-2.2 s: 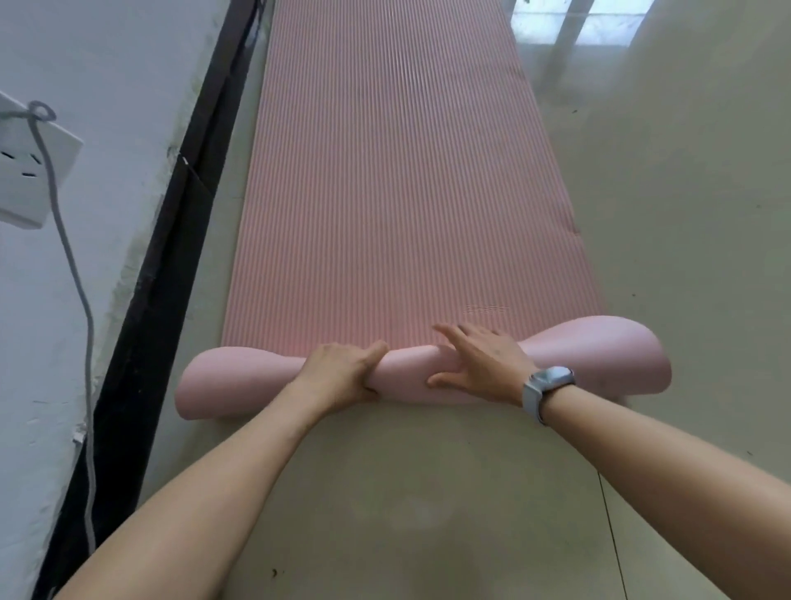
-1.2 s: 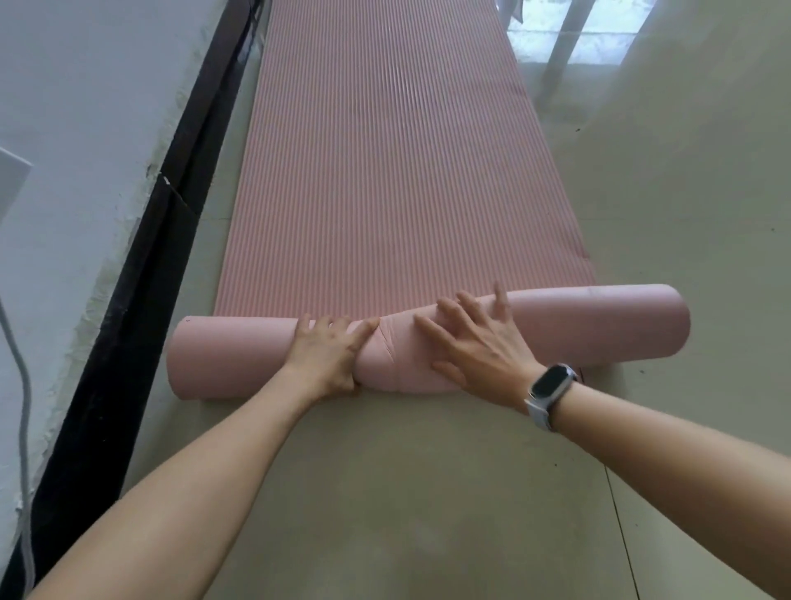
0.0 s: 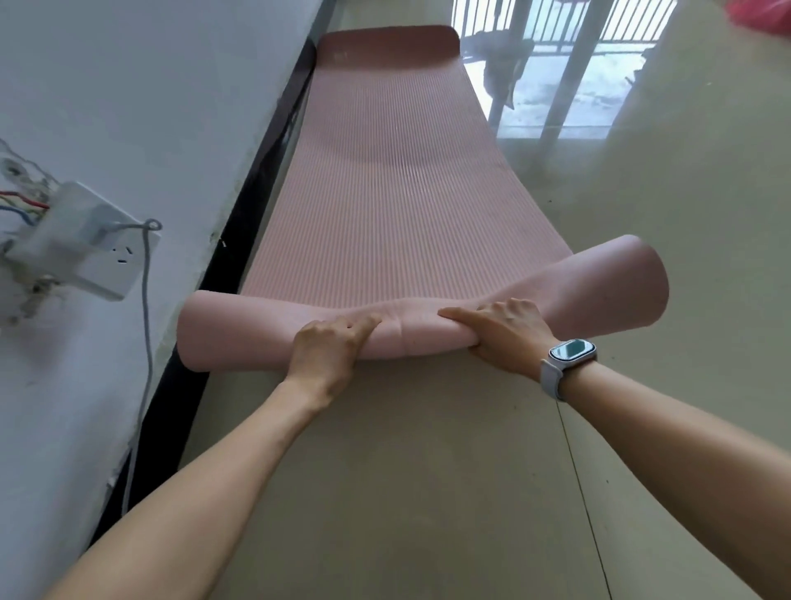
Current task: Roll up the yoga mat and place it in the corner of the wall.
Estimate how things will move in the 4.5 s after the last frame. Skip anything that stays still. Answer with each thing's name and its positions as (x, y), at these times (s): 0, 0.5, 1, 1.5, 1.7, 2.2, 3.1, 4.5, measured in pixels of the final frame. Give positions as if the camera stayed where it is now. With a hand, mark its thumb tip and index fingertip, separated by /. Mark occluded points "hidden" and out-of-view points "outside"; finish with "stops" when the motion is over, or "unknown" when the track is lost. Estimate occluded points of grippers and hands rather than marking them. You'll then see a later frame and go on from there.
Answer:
pink yoga mat: (408, 254) (385, 210) (405, 200) (418, 228) (418, 229) (406, 206) (392, 146) (397, 86)
left hand: (348, 338)/(378, 307) (330, 308)/(361, 280) (358, 342)/(412, 260) (391, 312)/(416, 264) (395, 293)/(408, 254) (389, 292)/(402, 250) (379, 187)/(378, 143) (376, 102)/(380, 78)
right hand: (465, 329)/(438, 299) (467, 296)/(434, 276) (451, 277)/(444, 278) (441, 278)/(436, 261) (456, 330)/(436, 279) (437, 233)/(421, 225) (420, 215)/(410, 187) (407, 112)/(405, 115)

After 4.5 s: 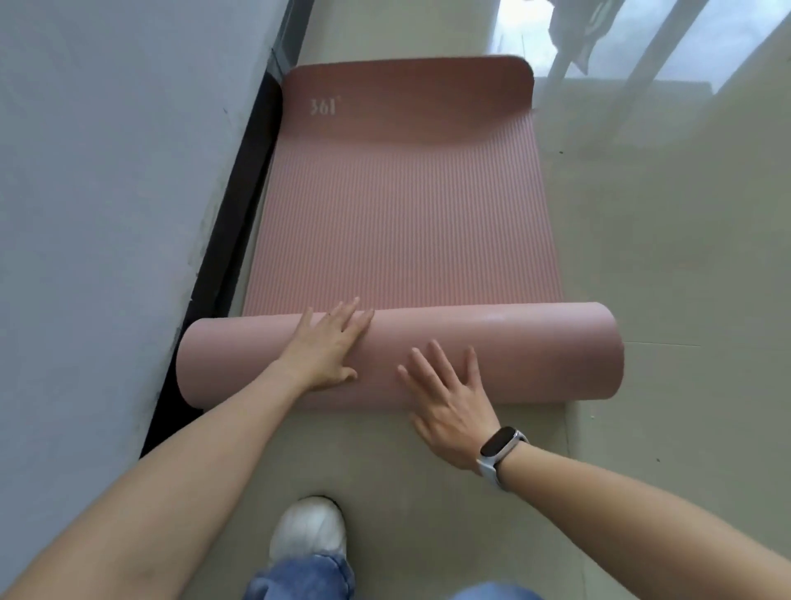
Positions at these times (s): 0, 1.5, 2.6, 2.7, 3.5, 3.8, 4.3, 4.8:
pink yoga mat: (402, 322) (399, 125) (395, 51) (396, 53) (402, 48) (414, 23) outside outside
left hand: (357, 372)/(369, 302) (330, 196)/(345, 122) (370, 73)/(372, 10) (362, 80)/(383, 33) (391, 67)/(390, 2) (394, 42)/outside outside outside
right hand: (417, 419)/(414, 381) (386, 113)/(384, 97) (464, 64)/(495, 51) (483, 59)/(521, 66) (525, 40)/(532, 54) (543, 11)/(553, 12) outside outside

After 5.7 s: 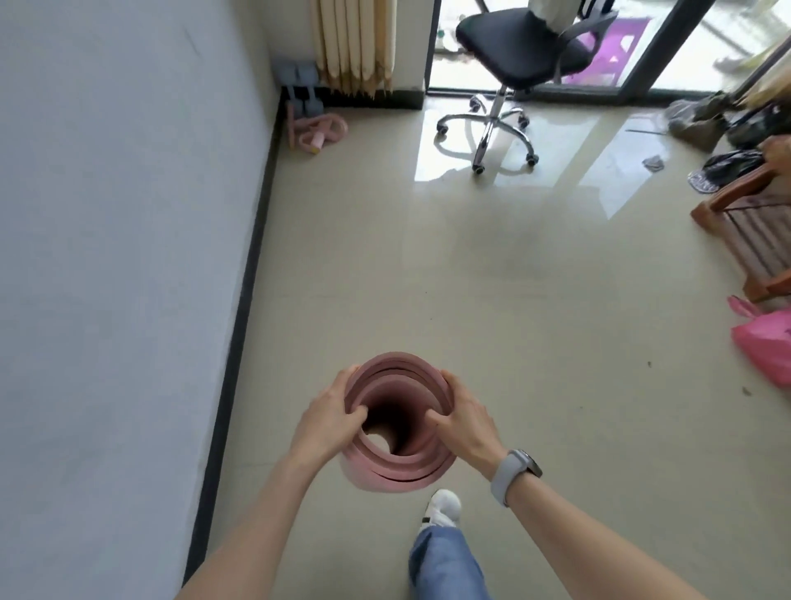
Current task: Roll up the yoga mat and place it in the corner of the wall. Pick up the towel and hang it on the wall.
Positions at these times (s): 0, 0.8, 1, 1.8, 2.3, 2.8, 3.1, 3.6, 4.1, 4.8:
pink yoga mat: (397, 423) outside outside outside outside outside outside outside outside hidden
left hand: (365, 405)/(365, 362) outside outside outside outside outside outside outside outside (493, 62)/(489, 82)
right hand: (428, 408)/(433, 366) outside outside outside outside outside outside outside outside (445, 41)/(444, 59)

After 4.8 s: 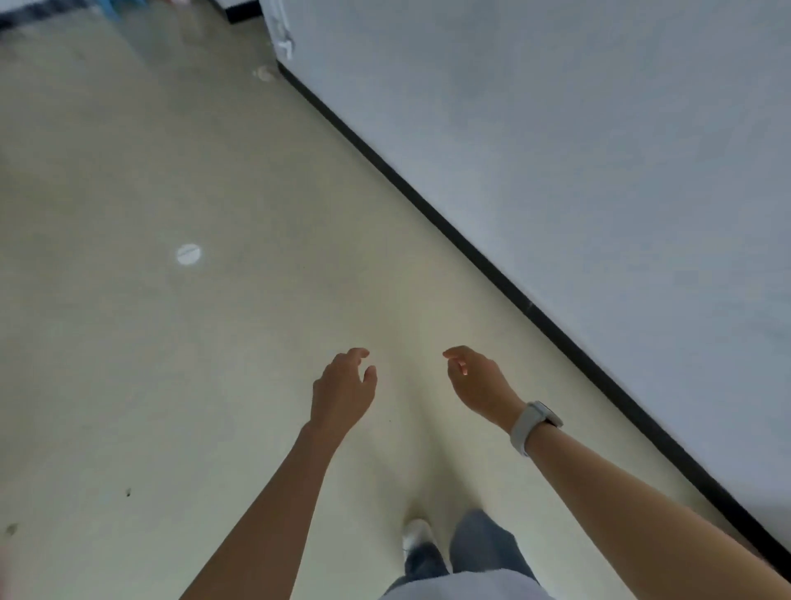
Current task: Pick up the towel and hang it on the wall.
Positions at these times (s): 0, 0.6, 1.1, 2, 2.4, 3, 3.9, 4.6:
stained beige towel: (263, 74) (263, 74) (263, 74) (263, 74) (263, 74) (263, 74) (241, 57) outside
left hand: (371, 364)/(366, 349) (181, 180)/(183, 180) (67, 111)/(72, 115) outside outside outside (226, 49)/(232, 50) outside
right hand: (453, 362)/(442, 356) (245, 176)/(245, 184) (120, 88)/(125, 98) outside outside (202, 1)/(207, 7) (240, 48)/(245, 50) outside

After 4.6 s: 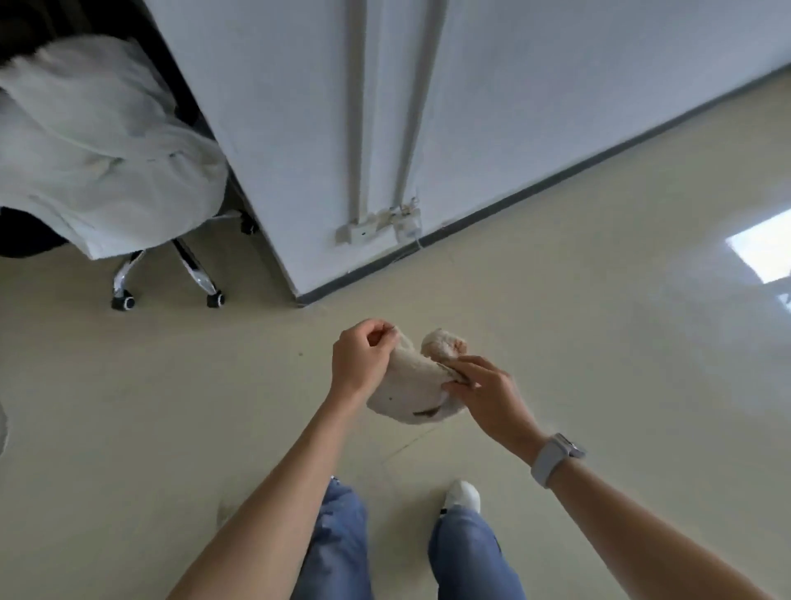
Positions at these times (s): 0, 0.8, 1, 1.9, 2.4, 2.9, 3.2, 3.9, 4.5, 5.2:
stained beige towel: (415, 384) outside outside outside outside outside outside outside outside outside
left hand: (395, 330)/(396, 332) outside outside outside outside outside outside outside outside outside
right hand: (448, 384)/(440, 366) outside outside outside outside outside outside outside outside outside

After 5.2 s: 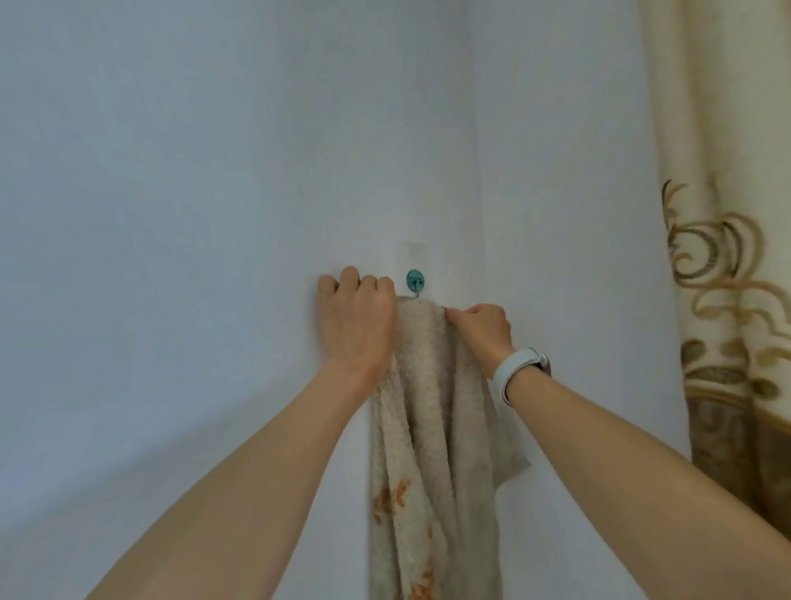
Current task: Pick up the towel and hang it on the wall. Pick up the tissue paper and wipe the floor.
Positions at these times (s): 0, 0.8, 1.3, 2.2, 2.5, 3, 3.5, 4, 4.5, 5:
stained beige towel: (435, 458) (441, 558) hidden hidden hidden hidden hidden hidden hidden hidden
left hand: (359, 335)/(371, 334) outside unknown
right hand: (446, 312)/(461, 326) outside unknown

